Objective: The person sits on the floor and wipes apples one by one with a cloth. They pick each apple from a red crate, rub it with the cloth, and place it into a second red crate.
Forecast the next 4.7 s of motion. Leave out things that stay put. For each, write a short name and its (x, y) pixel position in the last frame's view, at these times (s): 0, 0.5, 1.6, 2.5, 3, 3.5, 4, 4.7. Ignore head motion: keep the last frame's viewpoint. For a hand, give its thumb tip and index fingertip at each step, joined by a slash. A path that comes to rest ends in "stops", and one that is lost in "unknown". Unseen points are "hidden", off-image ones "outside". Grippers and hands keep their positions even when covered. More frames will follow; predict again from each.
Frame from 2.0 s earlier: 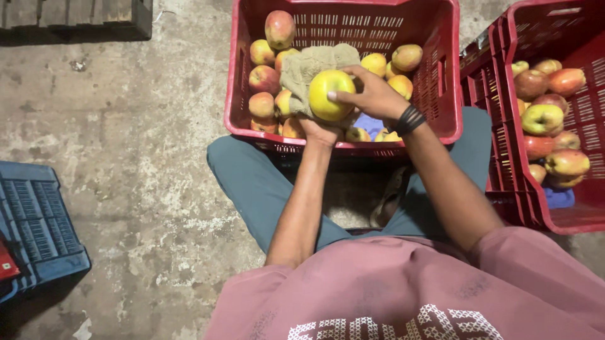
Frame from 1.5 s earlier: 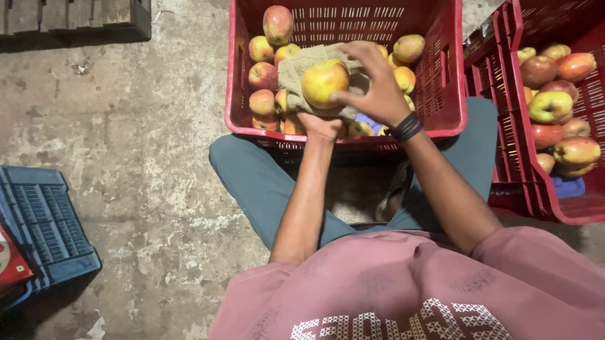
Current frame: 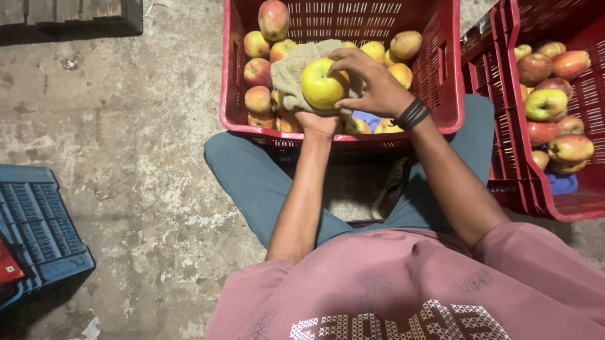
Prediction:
beige wiping cloth: (301, 72) (304, 69) (318, 76) (321, 76) (323, 75) (319, 78) (309, 71) (313, 78)
large yellow apple: (324, 83) (329, 87) (552, 61) (542, 161) stops
red and yellow-green apple: (406, 44) (406, 44) (406, 44) (406, 44) (379, 49) (350, 53) (329, 93) (333, 92)
right hand: (339, 109)/(332, 72) (331, 113)/(330, 63) (540, 83)/(585, 53) (427, 37)/(427, 27) (389, 58)/(394, 40) (352, 70)/(356, 36) (327, 112)/(330, 77) (326, 106)/(326, 74)

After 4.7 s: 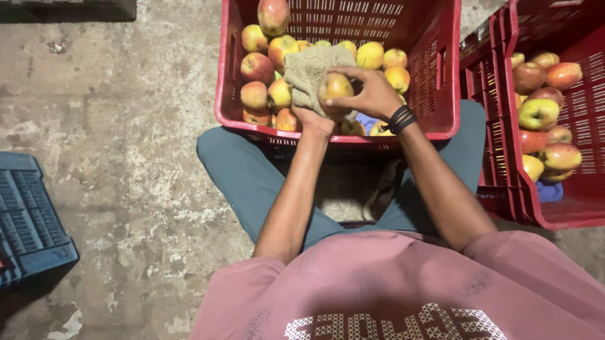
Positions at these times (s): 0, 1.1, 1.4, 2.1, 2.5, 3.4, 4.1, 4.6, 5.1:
red and yellow-green apple: (336, 91) (341, 75) (332, 94) (339, 89) (328, 72) (328, 91) (333, 92) (334, 103) (338, 83)
right hand: (329, 104)/(330, 71) (338, 78)/(346, 53) (325, 108)/(335, 77) (330, 103)/(339, 71) (329, 91)/(339, 53) (335, 84)/(339, 67) (342, 74)/(340, 60) (329, 115)/(326, 85) (328, 102)/(335, 66)

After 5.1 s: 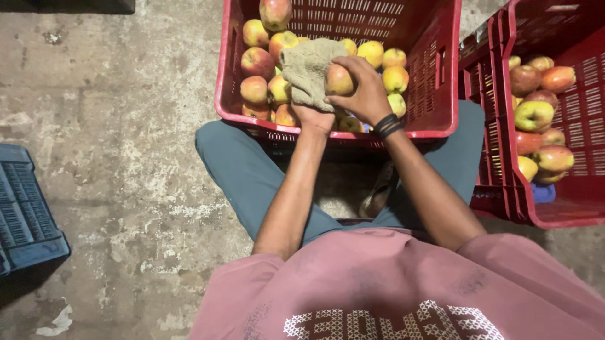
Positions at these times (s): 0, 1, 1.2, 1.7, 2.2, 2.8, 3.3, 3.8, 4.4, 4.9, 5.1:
beige wiping cloth: (310, 72) (316, 67) (316, 67) (309, 67) (315, 71) (313, 73) (311, 67) (314, 74) (312, 75) (321, 65) (316, 74)
red and yellow-green apple: (340, 80) (335, 91) (332, 92) (330, 78) (345, 72) (339, 77) (331, 95) (343, 84) (344, 67) (337, 92) (345, 73)
left hand: (296, 81)/(307, 62) (295, 84)/(316, 68) (293, 84)/(322, 67) (295, 85)/(313, 68) (298, 80)/(313, 60) (299, 79)/(323, 60) (297, 87)/(323, 74) (299, 80)/(314, 62) (299, 78)/(318, 61) (302, 83)/(329, 71) (301, 82)/(317, 63)
right hand: (330, 99)/(339, 63) (327, 96)/(336, 71) (340, 78)/(340, 72) (324, 97)/(338, 61) (328, 82)/(345, 48) (351, 55)/(359, 41) (329, 115)/(335, 73) (336, 102)/(344, 62) (336, 84)/(357, 44) (341, 91)/(343, 98) (360, 62)/(367, 49)

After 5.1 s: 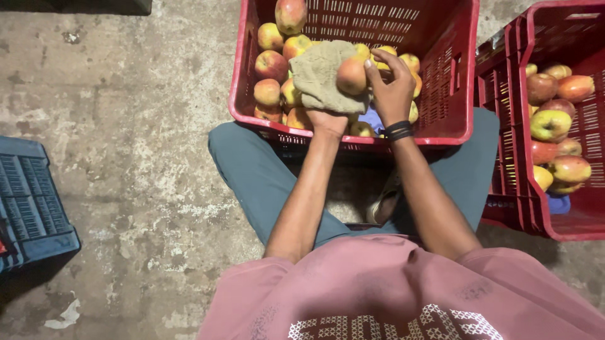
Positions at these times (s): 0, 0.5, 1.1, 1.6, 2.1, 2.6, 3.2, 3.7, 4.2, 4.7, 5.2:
red and yellow-green apple: (353, 76) (337, 92) (345, 89) (341, 88) (335, 81) (340, 84) (348, 92) (348, 64) (345, 95) (331, 88) (346, 72)
left hand: (308, 84)/(325, 65) (302, 83)/(327, 66) (302, 86)/(319, 69) (300, 82)/(319, 64) (304, 79)/(326, 63) (304, 76)/(336, 62) (305, 85)/(335, 71) (311, 77)/(334, 60) (309, 83)/(336, 71) (309, 79)/(331, 64) (308, 82)/(328, 66)
right hand: (368, 65)/(375, 52) (349, 105)/(342, 71) (343, 97)/(347, 81) (347, 96)/(349, 54) (336, 98)/(327, 75) (340, 100)/(338, 63) (342, 87)/(338, 67) (343, 84)/(346, 42) (342, 107)/(341, 72) (334, 112)/(320, 80) (335, 88)/(342, 53)

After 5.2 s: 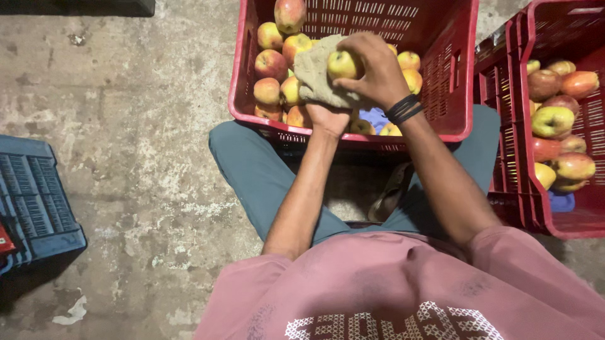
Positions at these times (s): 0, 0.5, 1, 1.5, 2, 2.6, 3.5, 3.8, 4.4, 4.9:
beige wiping cloth: (319, 72) (328, 58) (319, 67) (328, 67) (343, 74) (331, 66) (301, 55) (331, 70) (323, 62) (322, 71)
red and yellow-green apple: (344, 67) (337, 86) (346, 76) (347, 104) (483, 34) (596, 120) stops
orange-yellow apple: hidden hidden hidden hidden (387, 87) (387, 87) (359, 87) (378, 83) (340, 89) (351, 80)
left hand: (309, 79)/(329, 62) (305, 77)/(332, 62) (308, 78)/(330, 61) (303, 81)/(328, 62) (311, 82)/(335, 64) (301, 80)/(321, 58) (273, 68)/(295, 44) (307, 71)/(330, 57) (301, 74)/(326, 63) (304, 74)/(321, 57)
right hand: (336, 85)/(343, 49) (331, 104)/(340, 66) (332, 87)/(340, 59) (342, 124)/(343, 84) (466, 59)/(491, 25) (596, 66)/outside (353, 96)/(366, 72) (399, 71)/(384, 74) (344, 89)/(341, 90) (347, 95)/(351, 64)

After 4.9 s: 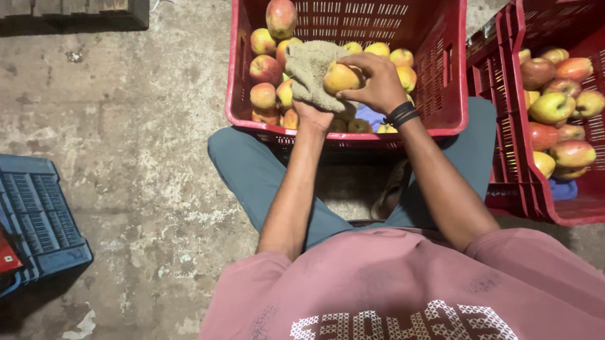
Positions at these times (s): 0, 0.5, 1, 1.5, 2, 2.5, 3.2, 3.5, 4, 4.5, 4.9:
beige wiping cloth: (314, 72) (313, 71) (315, 64) (306, 69) (303, 69) (315, 69) (317, 65) (305, 71) (318, 60) (311, 69) (311, 71)
orange-yellow apple: (342, 78) (336, 79) (324, 89) (328, 79) (327, 73) (339, 86) (332, 96) (328, 63) (324, 84) (331, 83) (334, 74)
left hand: (297, 75)/(313, 59) (294, 76)/(314, 59) (289, 81)/(319, 67) (292, 79)/(312, 63) (294, 76)/(312, 61) (299, 76)/(320, 62) (298, 76)/(331, 69) (296, 70)/(317, 55) (297, 80)/(327, 73) (297, 83)/(318, 69) (297, 80)/(318, 63)
right hand: (339, 93)/(342, 63) (349, 73)/(346, 61) (327, 97)/(328, 85) (326, 92)/(335, 63) (325, 91)/(326, 54) (342, 76)/(348, 85) (340, 99)/(332, 87) (325, 85)/(337, 42) (332, 84)/(332, 87) (322, 105)/(323, 58) (337, 78)/(343, 51)

